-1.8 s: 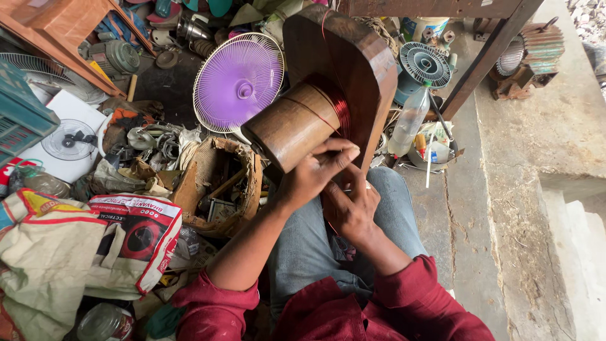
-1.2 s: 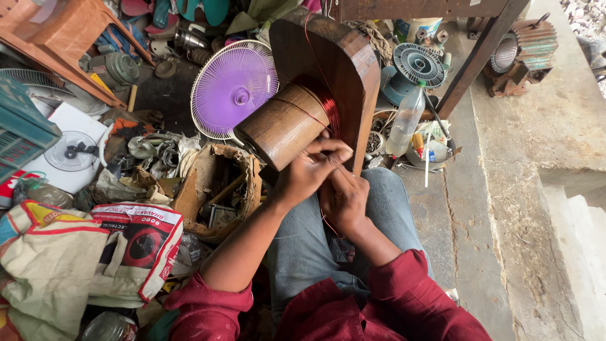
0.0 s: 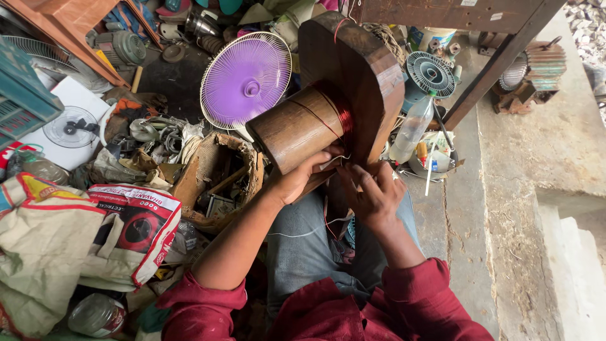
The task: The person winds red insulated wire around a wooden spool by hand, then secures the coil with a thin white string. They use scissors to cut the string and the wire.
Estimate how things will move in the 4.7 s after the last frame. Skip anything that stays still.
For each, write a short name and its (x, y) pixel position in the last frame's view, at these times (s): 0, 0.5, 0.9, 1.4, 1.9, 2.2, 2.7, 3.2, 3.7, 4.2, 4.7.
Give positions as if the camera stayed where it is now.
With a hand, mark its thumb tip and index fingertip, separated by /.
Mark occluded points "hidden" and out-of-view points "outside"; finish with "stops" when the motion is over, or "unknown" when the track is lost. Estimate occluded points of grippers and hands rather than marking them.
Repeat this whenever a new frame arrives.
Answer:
wooden spool with red wire coil: (331, 113) (356, 117) (361, 110) (372, 100) (358, 109) (360, 108) (360, 108) (359, 108) (366, 112) (359, 117) (355, 119)
thin white string: (339, 189) (351, 214) (366, 207) (364, 200) (356, 188) (361, 194) (363, 194) (333, 170) (331, 174) (327, 175) (340, 175)
left hand: (327, 155)/(336, 147) (341, 165)/(344, 147) (363, 176)/(361, 160) (377, 173)/(368, 150) (361, 159)/(354, 148) (368, 161)/(359, 149) (374, 177)/(355, 158) (344, 149)/(356, 145) (337, 140)/(347, 140) (340, 141)/(356, 142) (351, 168)/(350, 156)
right hand: (342, 170)/(352, 163) (356, 174)/(351, 162) (369, 173)/(366, 163) (373, 165)/(371, 155) (372, 169)/(375, 163) (373, 168)/(375, 162) (378, 165)/(375, 161) (391, 165)/(379, 163) (382, 165)/(394, 172) (398, 173)/(388, 178) (358, 185)/(378, 187)

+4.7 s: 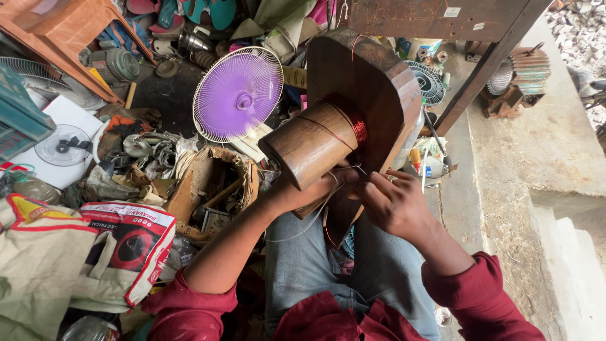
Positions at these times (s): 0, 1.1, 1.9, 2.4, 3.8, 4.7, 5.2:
wooden spool with red wire coil: (347, 129) (349, 135) (350, 131) (349, 131) (355, 132) (355, 132) (364, 132)
thin white string: (333, 185) (330, 184) (353, 186) (354, 191) (357, 187) (358, 188) (362, 185)
left hand: (344, 177)/(344, 166) (342, 172)/(346, 173) (364, 175)/(356, 159) (366, 174)/(354, 162) (370, 176)/(357, 161) (368, 177)/(356, 160) (365, 180)/(361, 169)
right hand: (352, 195)/(371, 197) (356, 197)/(367, 197) (377, 194)/(406, 170) (382, 194)/(401, 175) (369, 196)/(379, 180) (373, 175)/(378, 182) (374, 180)/(383, 176)

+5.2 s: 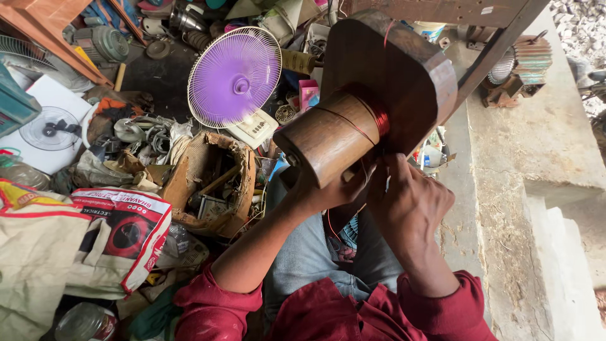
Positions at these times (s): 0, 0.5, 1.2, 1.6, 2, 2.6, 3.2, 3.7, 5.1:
wooden spool with red wire coil: (367, 119) (371, 120) (367, 130) (365, 132) (368, 133) stops
thin white string: (365, 173) (362, 171) (369, 175) (371, 181) (367, 181) (367, 190) (374, 184) (373, 183) (373, 176)
left hand: (368, 169)/(364, 157) (363, 163)/(359, 150) (351, 182)/(358, 168) (351, 187)/(361, 171) (352, 187)/(364, 171) (359, 186)/(367, 176) (378, 183)/(373, 174) (376, 185)/(373, 177) (338, 176)/(349, 162)
right hand: (377, 169)/(386, 165) (380, 166)/(392, 172) (380, 175)/(390, 180) (385, 171)/(409, 178) (386, 169)/(420, 172) (386, 168)/(433, 156) (373, 202)/(389, 189) (381, 188)/(389, 185) (412, 194)/(410, 190)

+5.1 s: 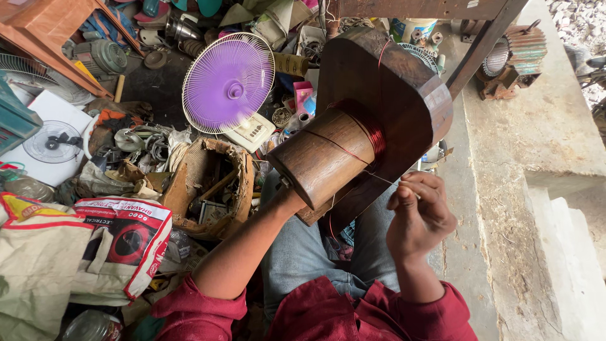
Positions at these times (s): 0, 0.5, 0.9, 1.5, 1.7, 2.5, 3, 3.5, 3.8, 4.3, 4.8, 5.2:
wooden spool with red wire coil: (364, 134) (363, 133) (364, 134) (365, 133) (365, 133) (369, 133) (370, 133) (368, 134) (368, 134) (367, 129) (322, 97) (336, 100)
thin white string: (367, 174) (361, 174) (363, 174) (365, 176) (365, 176) (368, 177) (372, 181) (372, 180) (370, 178) (370, 177) (316, 142) (318, 146)
left hand: (334, 175)/(345, 161) (333, 176)/(342, 164) (340, 184)/(349, 170) (348, 185)/(358, 168) (348, 187)/(359, 170) (352, 188)/(366, 173) (352, 192)/(369, 175) (351, 189)/(366, 171) (352, 189)/(365, 172) (345, 184)/(355, 171) (323, 129)/(328, 121) (322, 133)/(332, 124)
right hand: (404, 191)/(401, 186) (377, 179)/(391, 184) (385, 179)/(395, 183) (378, 174)/(399, 183) (376, 173)/(396, 182) (380, 184)/(400, 190) (373, 204)/(386, 198) (389, 188)/(395, 184) (383, 186)/(403, 184) (391, 177)/(402, 178) (379, 128)/(388, 122) (387, 141)/(404, 142)

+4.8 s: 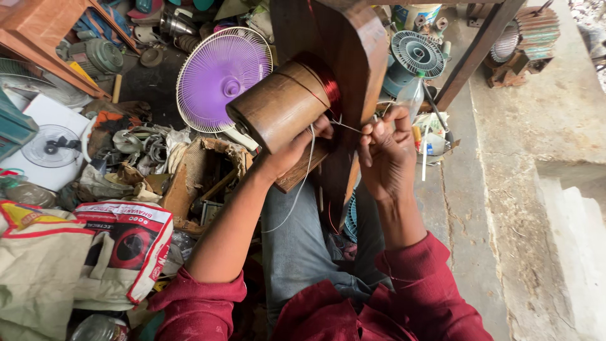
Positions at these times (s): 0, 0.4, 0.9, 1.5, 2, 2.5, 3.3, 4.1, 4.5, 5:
wooden spool with red wire coil: (320, 93) (335, 96) (333, 97) (334, 95) (337, 93) (336, 93) (338, 92) (338, 92) (338, 91) (342, 89)
thin white string: (314, 140) (317, 145) (314, 147) (317, 144) (317, 145) (315, 145) (320, 143) (324, 144) (350, 154) (347, 162)
left hand: (322, 127)/(327, 118) (321, 131)/(331, 121) (314, 130)/(317, 123) (316, 130)/(321, 119) (318, 133)/(322, 125) (316, 131)/(319, 118) (330, 130)/(329, 116) (338, 131)/(331, 113) (330, 139)/(337, 122) (346, 131)/(342, 116)
right hand: (380, 125)/(390, 118) (389, 138)/(407, 139) (362, 152)/(376, 139) (367, 143)/(405, 147) (368, 146)/(408, 149) (357, 135)/(386, 134) (360, 137)/(382, 132) (358, 139)/(385, 137) (361, 139)/(386, 132) (359, 129)/(389, 123)

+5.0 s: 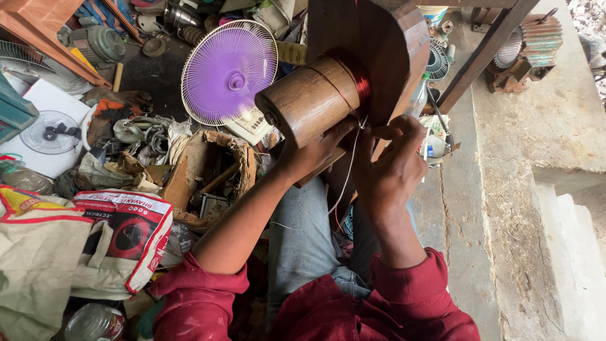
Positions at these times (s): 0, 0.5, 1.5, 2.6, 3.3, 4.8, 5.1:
wooden spool with red wire coil: (350, 86) (371, 78) (346, 87) (344, 93) (349, 106) (363, 122) (370, 123)
thin white string: (352, 159) (360, 155) (348, 160) (339, 174) (348, 193) (363, 193) (370, 201)
left hand: (352, 128)/(348, 114) (369, 118)/(368, 106) (337, 149)/(338, 141) (352, 142)/(351, 144) (342, 161)/(350, 146) (347, 176)/(356, 171) (351, 171)/(358, 174)
right hand: (366, 127)/(397, 121) (382, 124)/(407, 124) (341, 159)/(355, 150) (350, 163)/(347, 155) (360, 193)/(364, 189) (357, 197)/(375, 219) (373, 202)/(394, 229)

